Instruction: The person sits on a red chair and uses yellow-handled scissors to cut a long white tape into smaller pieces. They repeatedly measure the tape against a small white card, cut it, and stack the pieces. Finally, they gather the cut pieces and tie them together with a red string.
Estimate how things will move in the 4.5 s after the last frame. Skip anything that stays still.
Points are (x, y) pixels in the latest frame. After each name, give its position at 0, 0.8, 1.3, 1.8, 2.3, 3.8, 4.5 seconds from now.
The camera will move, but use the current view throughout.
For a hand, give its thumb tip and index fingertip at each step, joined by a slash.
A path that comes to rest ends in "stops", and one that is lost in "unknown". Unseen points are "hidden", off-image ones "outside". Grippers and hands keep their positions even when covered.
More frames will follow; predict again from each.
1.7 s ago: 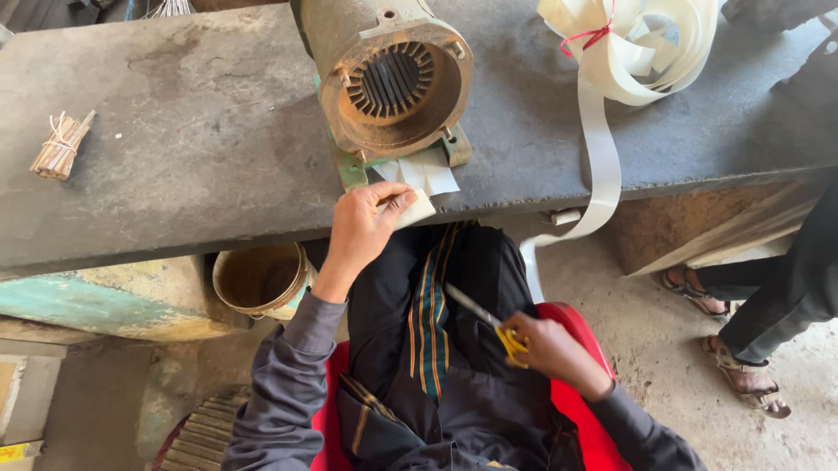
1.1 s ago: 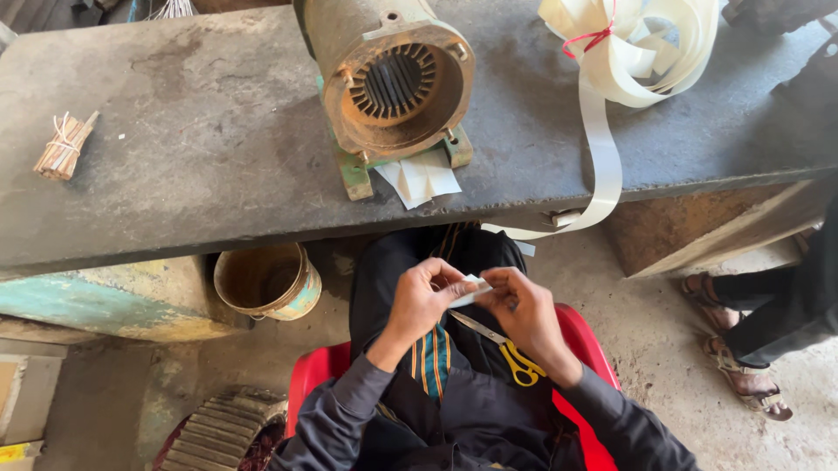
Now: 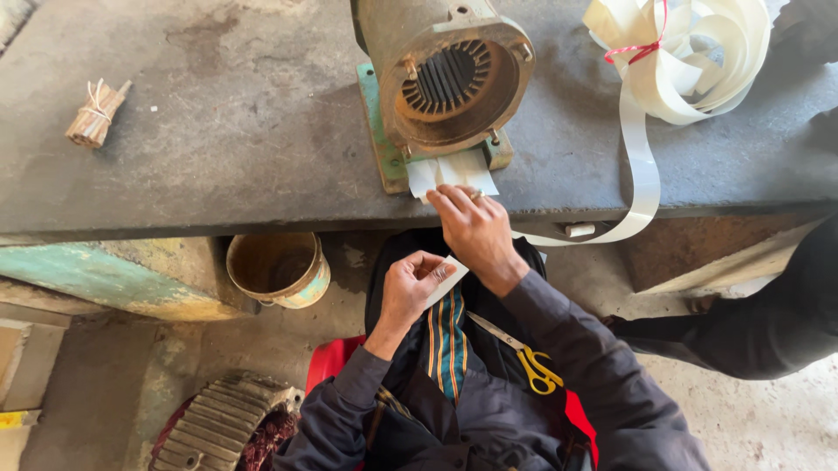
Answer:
long white tape: (643, 207) (643, 207) (643, 207) (671, 217) (649, 288) (649, 238) (626, 246)
small white measuring card: (445, 279) (445, 278) (438, 279) (459, 291) (440, 263) (486, 293) (495, 286)
left hand: (452, 265)/(448, 265) (453, 264)/(449, 264) (446, 261)/(442, 262) (459, 259)/(465, 265) (404, 237)/(427, 229) (485, 269)/(489, 273) (485, 264)/(483, 259)
right hand: (443, 207)/(432, 194) (477, 200)/(466, 184) (498, 272)/(492, 267) (555, 256)/(557, 255) (653, 277)/(646, 268) (600, 248)/(571, 224) (516, 252)/(502, 250)

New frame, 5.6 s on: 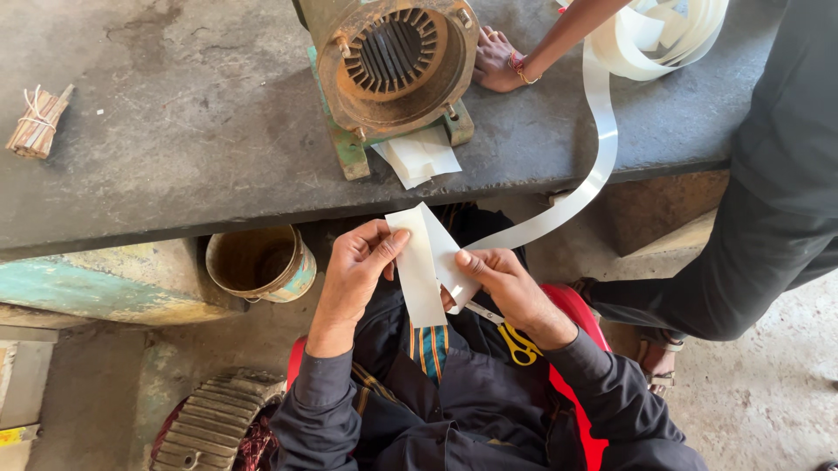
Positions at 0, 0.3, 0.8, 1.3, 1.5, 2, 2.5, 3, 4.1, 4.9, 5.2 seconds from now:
small white measuring card: (416, 267) (417, 268) (423, 270) (416, 263) (420, 260) (432, 242) (430, 261) (426, 257) (401, 253) (389, 258) (395, 261)
left hand: (404, 235)/(410, 244) (407, 236)/(410, 249) (412, 239)/(417, 250) (401, 232)/(408, 234) (401, 230)/(408, 230) (420, 228)/(434, 217) (418, 227)/(434, 207) (414, 225)/(430, 208) (373, 228)/(385, 203) (357, 237)/(368, 215) (366, 240)/(376, 218)
right hand: (459, 261)/(440, 279) (451, 268)/(458, 268) (454, 269)/(457, 275) (466, 280)/(448, 262) (460, 289)/(445, 253) (445, 255)/(434, 257) (432, 274)/(420, 269) (428, 279)/(417, 276) (428, 274)/(423, 278) (425, 289)/(421, 268) (429, 277)/(423, 272)

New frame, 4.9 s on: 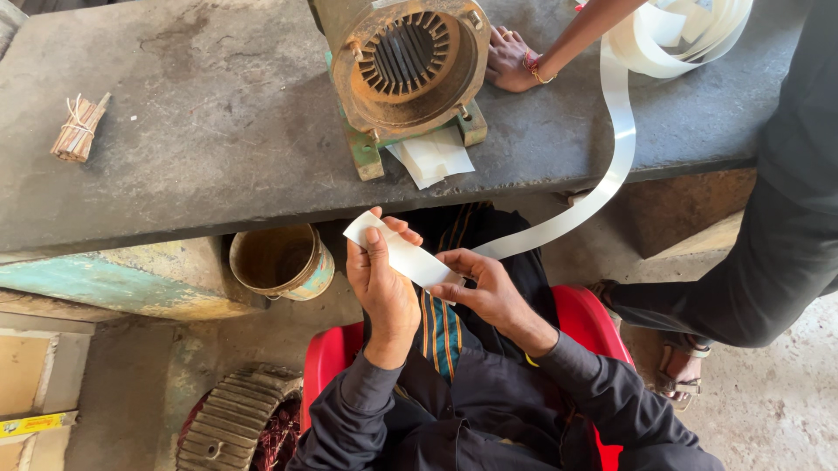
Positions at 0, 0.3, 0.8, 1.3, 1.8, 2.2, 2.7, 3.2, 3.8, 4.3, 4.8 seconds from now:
yellow-handled scissors: (530, 360) (530, 360) (530, 360) (530, 360) (515, 327) (526, 329) (519, 291) (504, 219) stops
long white tape: (563, 224) (561, 224) (566, 222) (539, 220) (550, 216) (553, 209) (562, 208) (562, 193) stops
small white measuring card: (402, 255) (408, 259) (434, 211) (449, 198) (466, 188) (468, 190) (474, 186) (472, 169) stops
left hand: (370, 234)/(381, 213) (379, 236)/(390, 216) (403, 220)/(361, 183) (470, 185)/(470, 171) (477, 174)/(477, 168) (479, 179)/(478, 169) (483, 175)/(484, 165) (481, 154)/(482, 145) (476, 159)/(476, 151) stops
right hand: (436, 286)/(433, 266) (441, 275)/(436, 271) (480, 225)/(483, 212) (474, 189)/(471, 170) (522, 354)/(510, 333) (538, 363)/(533, 326) (522, 338)/(496, 288) (499, 261)/(478, 221) (493, 256)/(477, 219) stops

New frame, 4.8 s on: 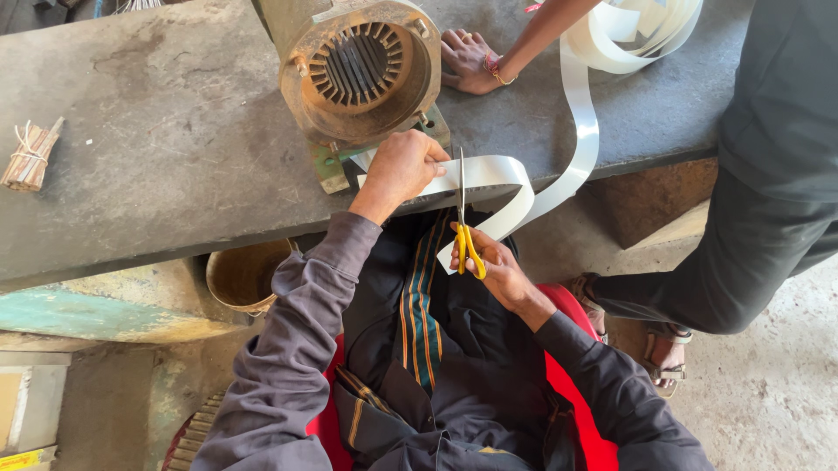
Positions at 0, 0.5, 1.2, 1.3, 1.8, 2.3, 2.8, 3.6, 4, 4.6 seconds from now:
yellow-handled scissors: (463, 225) (462, 225) (460, 225) (460, 226) (460, 225) (465, 279) (485, 353) stops
small white measuring card: (441, 181) (439, 181) (437, 182) (437, 182) (434, 187) (405, 181) (375, 193) (432, 252) (390, 236) (396, 234)
short white tape piece: hidden hidden hidden hidden hidden (408, 179) (379, 192) (465, 239) (420, 169) (401, 164)
left hand: (445, 170)/(446, 158) (443, 171)/(444, 159) (443, 169)/(444, 159) (442, 169)/(444, 159) (440, 175)/(445, 163) (412, 172)/(412, 158) (384, 177)/(385, 162) (417, 250)/(417, 248) (392, 232)/(389, 221) (387, 231)/(385, 223)
right hand: (466, 264)/(452, 225) (465, 265)/(451, 227) (461, 263)/(451, 229) (460, 263)/(452, 229) (461, 263)/(454, 229) (482, 318)/(470, 280) (511, 355)/(496, 352) (507, 236)/(505, 234) (453, 188)/(440, 182) (434, 174)/(422, 151)

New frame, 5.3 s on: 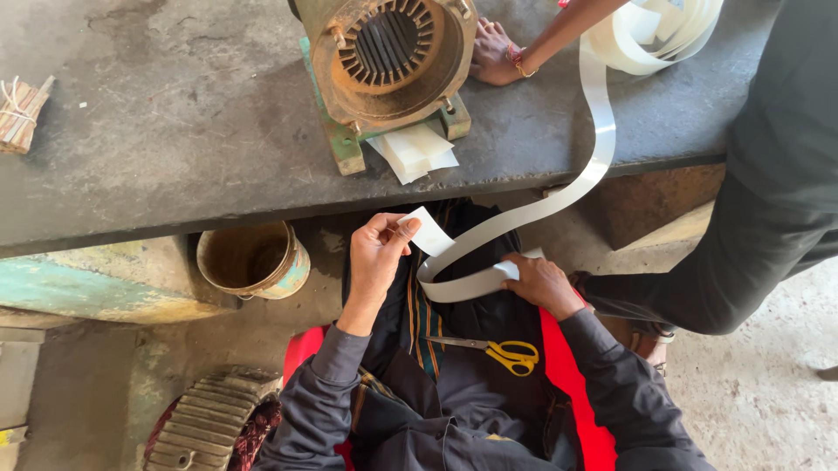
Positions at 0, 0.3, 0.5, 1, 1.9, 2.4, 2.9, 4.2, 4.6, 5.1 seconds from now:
long white tape: (530, 213) (528, 219) (525, 203) (531, 204) (530, 208) (548, 205) (562, 197) stops
small white measuring card: (427, 232) (431, 242) (431, 234) (473, 312) (447, 250) (477, 218) (479, 209) (483, 209) (483, 209) (460, 206)
left hand: (417, 222)/(416, 221) (415, 221)/(414, 220) (417, 225)/(417, 224) (466, 280)/(474, 276) (442, 236)/(430, 200) (476, 187)/(494, 179) (481, 194)/(498, 188) (485, 196)/(503, 192) (485, 195)/(503, 190) (455, 194)/(473, 183)
right hand: (506, 284)/(508, 259) (505, 267)/(522, 266) (505, 259)/(515, 227) (475, 268)/(478, 257) (456, 260)/(447, 260) (479, 247)/(473, 239) (485, 243)/(477, 235) (487, 245)/(478, 227) (485, 246)/(477, 237) (482, 247)/(473, 245)

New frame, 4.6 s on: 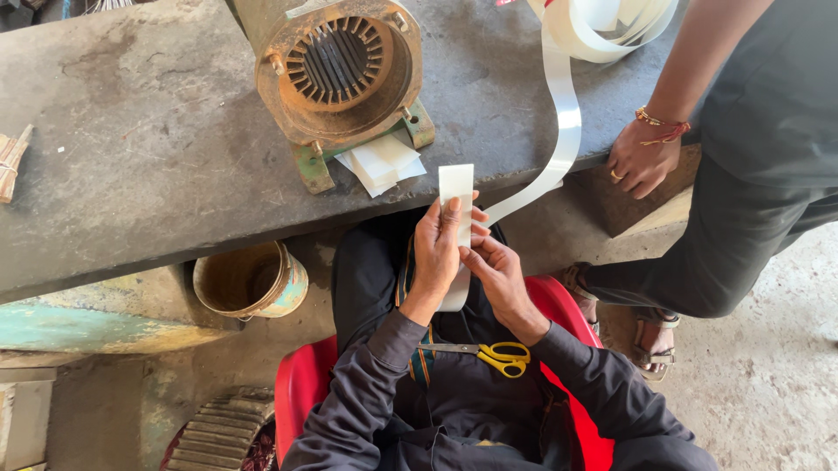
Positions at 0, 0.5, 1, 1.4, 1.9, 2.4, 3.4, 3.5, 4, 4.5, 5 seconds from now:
yellow-handled scissors: (481, 351) (481, 351) (481, 351) (481, 351) (481, 351) (481, 351) (483, 339) (487, 304) (464, 237) (489, 251) (481, 248)
long white tape: (517, 201) (515, 203) (511, 203) (525, 221) (536, 224) (534, 157) (529, 155) (527, 158) (528, 154) (530, 159) (535, 151)
small white measuring card: (456, 213) (432, 212) (426, 217) (426, 202) (448, 166) (441, 172) (437, 172) (438, 174) (437, 172) (440, 174) (437, 168)
left hand: (453, 199)/(473, 193) (423, 202)/(443, 189) (418, 205)/(437, 189) (450, 191)/(447, 161) (455, 155)/(451, 152) (454, 154)/(450, 153) (453, 158)/(449, 154) (452, 157)/(449, 154) (448, 155)/(448, 151) (455, 157)/(450, 152) (450, 152)/(447, 147)
right hand: (462, 249)/(454, 242) (459, 251)/(451, 250) (456, 250)/(449, 252) (465, 200)/(467, 189) (464, 161)/(461, 149) (494, 315)/(489, 306) (506, 372)/(495, 339) (501, 343)/(489, 306) (472, 269)/(464, 237) (480, 285)/(478, 245) (483, 296)/(465, 248)

